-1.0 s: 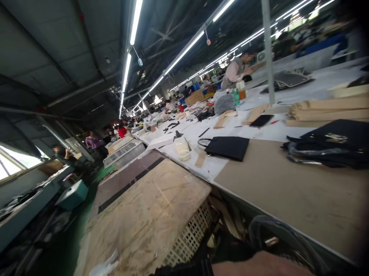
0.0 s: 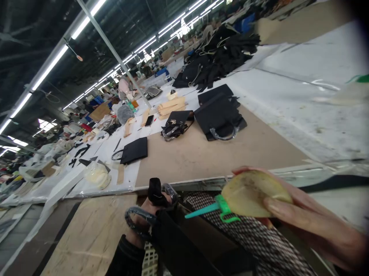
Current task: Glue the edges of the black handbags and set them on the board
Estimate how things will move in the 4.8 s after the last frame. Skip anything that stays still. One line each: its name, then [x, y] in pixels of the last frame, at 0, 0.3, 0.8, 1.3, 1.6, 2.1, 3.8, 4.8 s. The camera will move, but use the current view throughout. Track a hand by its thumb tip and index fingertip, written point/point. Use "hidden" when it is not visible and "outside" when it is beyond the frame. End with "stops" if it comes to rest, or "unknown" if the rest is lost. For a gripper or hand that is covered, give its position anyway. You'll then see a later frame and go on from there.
yellowish glue bottle with green nozzle: [253, 195] [249, 196] [241, 207] [239, 205] [235, 212] [244, 235] [246, 204] [248, 206]
right hand: [263, 194]/[241, 174] [253, 204]/[238, 175] [235, 219]/[237, 185] [229, 216]/[233, 179] [230, 223]/[235, 193] [257, 247]/[247, 213] [241, 212]/[238, 189] [241, 214]/[241, 193]

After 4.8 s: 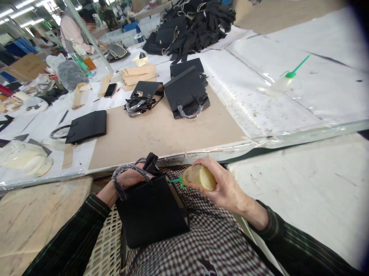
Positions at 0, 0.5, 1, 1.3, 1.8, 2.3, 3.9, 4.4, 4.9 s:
yellowish glue bottle with green nozzle: [198, 177] [204, 186] [203, 192] [203, 196] [209, 180] [221, 188] [209, 187] [203, 189] [205, 193]
black handbag with gold clasp and wrapped handles: [152, 209] [152, 210] [152, 210] [152, 210] [146, 202] [153, 203] [150, 212] [150, 217] [151, 216]
left hand: [158, 178]/[160, 171] [156, 179]/[158, 173] [157, 179]/[160, 171] [157, 179]/[160, 175] [143, 184]/[146, 183] [148, 209]/[150, 208] [145, 241]/[155, 236] [146, 250]/[158, 245] [149, 246]/[159, 243]
right hand: [192, 184]/[195, 166] [197, 194]/[199, 172] [197, 199]/[196, 179] [197, 202]/[195, 183] [205, 177]/[205, 170] [215, 187]/[218, 175] [207, 185]/[211, 175] [196, 189]/[201, 177] [199, 195]/[204, 181]

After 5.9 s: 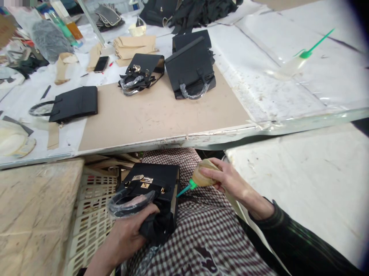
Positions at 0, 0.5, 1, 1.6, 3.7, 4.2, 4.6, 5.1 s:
yellowish glue bottle with green nozzle: [205, 174] [206, 191] [207, 174] [210, 185] hidden hidden hidden [210, 185]
black handbag with gold clasp and wrapped handles: [150, 194] [149, 195] [149, 194] [150, 193] [130, 75] [128, 76] [123, 109] [140, 173]
left hand: [143, 224]/[157, 215] [144, 221]/[157, 217] [143, 222]/[158, 216] [146, 221]/[160, 216] [120, 89]/[122, 92] [120, 89]/[121, 89] [88, 116]/[92, 111] [114, 182]/[125, 169]
right hand: [200, 168]/[201, 169] [200, 183]/[200, 180] [203, 173]/[206, 165] [205, 180]/[206, 175] unknown

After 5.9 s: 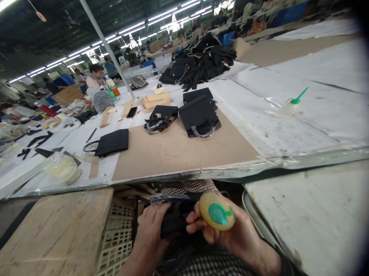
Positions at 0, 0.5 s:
yellowish glue bottle with green nozzle: [217, 211] [221, 198]
black handbag with gold clasp and wrapped handles: [176, 219] [175, 200]
left hand: [175, 228]/[172, 205] [162, 212]/[166, 215]
right hand: [213, 192]/[196, 212] [221, 182]/[205, 194]

